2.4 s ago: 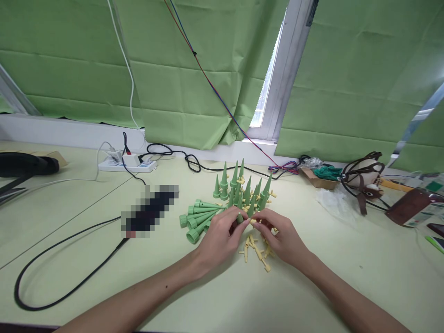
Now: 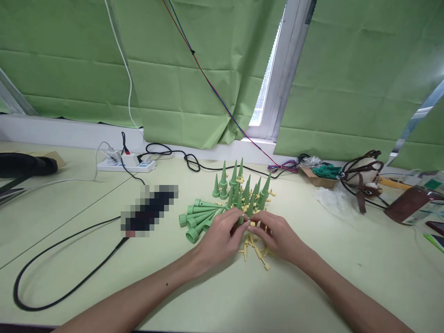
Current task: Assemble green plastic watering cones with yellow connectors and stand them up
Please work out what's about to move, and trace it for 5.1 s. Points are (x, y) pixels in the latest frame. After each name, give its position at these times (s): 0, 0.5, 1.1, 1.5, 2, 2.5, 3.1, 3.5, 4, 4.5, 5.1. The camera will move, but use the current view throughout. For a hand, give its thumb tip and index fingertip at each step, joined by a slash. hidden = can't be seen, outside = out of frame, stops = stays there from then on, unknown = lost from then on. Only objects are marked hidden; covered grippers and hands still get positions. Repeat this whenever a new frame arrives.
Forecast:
right hand: (251, 227)/(251, 229) (253, 224)/(252, 228) (253, 227)/(250, 223) (253, 224)/(252, 230) (253, 228)/(250, 223) (253, 226)/(253, 232) (253, 229)/(252, 231) (253, 227)/(257, 237) (254, 228)/(252, 230) (255, 227)/(256, 235) (254, 226)/(252, 231)

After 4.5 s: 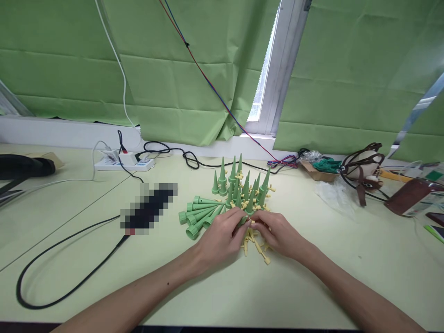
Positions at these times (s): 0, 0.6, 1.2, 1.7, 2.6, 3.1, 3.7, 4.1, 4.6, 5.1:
green plastic watering cone: (243, 220) (243, 219) (244, 220) (244, 220) (244, 220) (245, 222) (246, 223) (242, 217) (212, 186) (206, 191)
yellow plastic connector: (252, 222) (252, 222) (253, 222) (253, 223) (253, 222) (253, 224) (253, 225) (249, 218) (221, 196) (217, 194)
left hand: (246, 222)/(249, 228) (247, 221)/(250, 227) (247, 222)/(250, 226) (248, 223)/(249, 228) (247, 222)/(249, 228) (245, 224)/(252, 230) (245, 224)/(252, 230) (245, 218)/(249, 224) (223, 185)/(221, 188) (209, 184)/(209, 187)
right hand: (254, 222)/(255, 231) (253, 222)/(251, 226) (252, 224)/(253, 229) (253, 224)/(253, 229) (254, 224)/(253, 227) (255, 224)/(256, 230) (254, 224)/(256, 231) (253, 222)/(253, 215) (254, 218)/(253, 215) (254, 220)/(253, 224)

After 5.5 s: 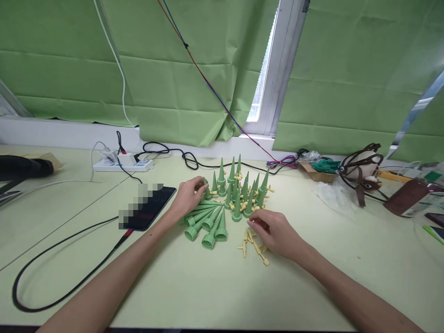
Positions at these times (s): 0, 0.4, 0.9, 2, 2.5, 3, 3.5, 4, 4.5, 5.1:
green plastic watering cone: (206, 202) (206, 202) (206, 202) (214, 188) (228, 199) (236, 212) (236, 214) hidden hidden hidden
left hand: (210, 186)/(207, 189) (205, 186)/(204, 184) (209, 202)/(205, 203) (216, 188)/(211, 191) (237, 205)/(232, 206) (245, 220)/(233, 223) (246, 218)/(230, 222) (249, 233)/(237, 243) (252, 240)/(242, 249) (252, 238)/(243, 245)
right hand: (252, 222)/(252, 228) (252, 223)/(252, 228) (252, 223)/(252, 229) (252, 224)/(252, 232) (252, 225)/(253, 232) (252, 225)/(253, 233) (251, 225)/(255, 234) (247, 239)/(251, 244) (256, 239)/(253, 246) (251, 230)/(249, 239)

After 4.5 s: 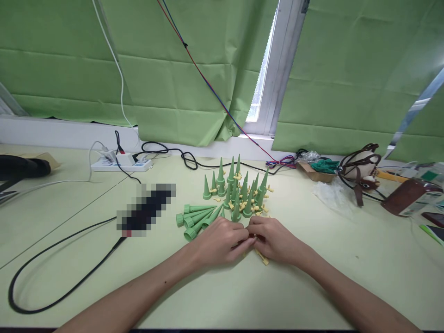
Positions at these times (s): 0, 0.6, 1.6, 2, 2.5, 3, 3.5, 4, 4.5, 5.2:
yellow plastic connector: hidden hidden (251, 225) (251, 225) (252, 217) (249, 214) (249, 215) (253, 214) (251, 215) (250, 217)
left hand: (251, 240)/(241, 249) (251, 238)/(242, 245) (249, 231)/(243, 233) (247, 229)/(245, 232) (245, 224)/(249, 224) (239, 218)/(246, 218) (239, 220)/(248, 217) (240, 216)/(245, 215) (236, 208)/(237, 198) (240, 216)/(237, 219)
right hand: (255, 239)/(252, 245) (250, 230)/(249, 239) (251, 218)/(250, 225) (251, 217)/(251, 223) (256, 212)/(254, 216) (261, 215)/(249, 212) (252, 218)/(253, 219) (256, 216)/(257, 222) (254, 218)/(256, 223) (253, 220)/(254, 224)

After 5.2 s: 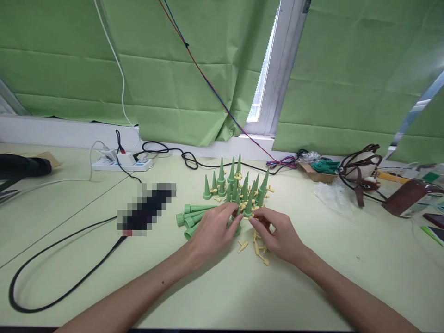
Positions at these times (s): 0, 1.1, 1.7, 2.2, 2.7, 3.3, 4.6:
green plastic watering cone: (237, 222) (238, 218) (240, 219) (239, 216) stops

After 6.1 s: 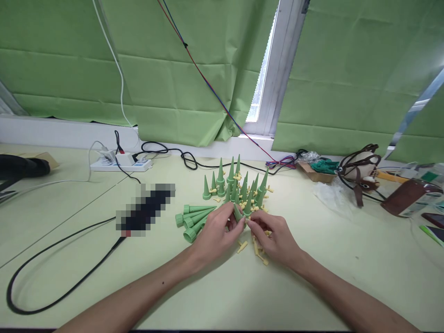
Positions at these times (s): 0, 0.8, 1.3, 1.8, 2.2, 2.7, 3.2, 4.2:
green plastic watering cone: (237, 214) (241, 215) (244, 213) (246, 222) (245, 223) (247, 217) (248, 212) (247, 220)
yellow plastic connector: (247, 220) (250, 217) (253, 212) stops
left hand: (244, 218)/(242, 220) (245, 220)/(247, 216) (242, 216)/(246, 213) (247, 211)/(246, 204) (249, 217)/(248, 208) (246, 223)/(251, 213) (251, 226)/(244, 202) (243, 209)/(231, 232)
right hand: (250, 222)/(252, 231) (251, 215)/(254, 225) (253, 211)/(255, 220) (256, 214)/(256, 220) (255, 213)/(256, 222) (253, 210)/(258, 223) (257, 207)/(258, 218) (256, 212)/(258, 221)

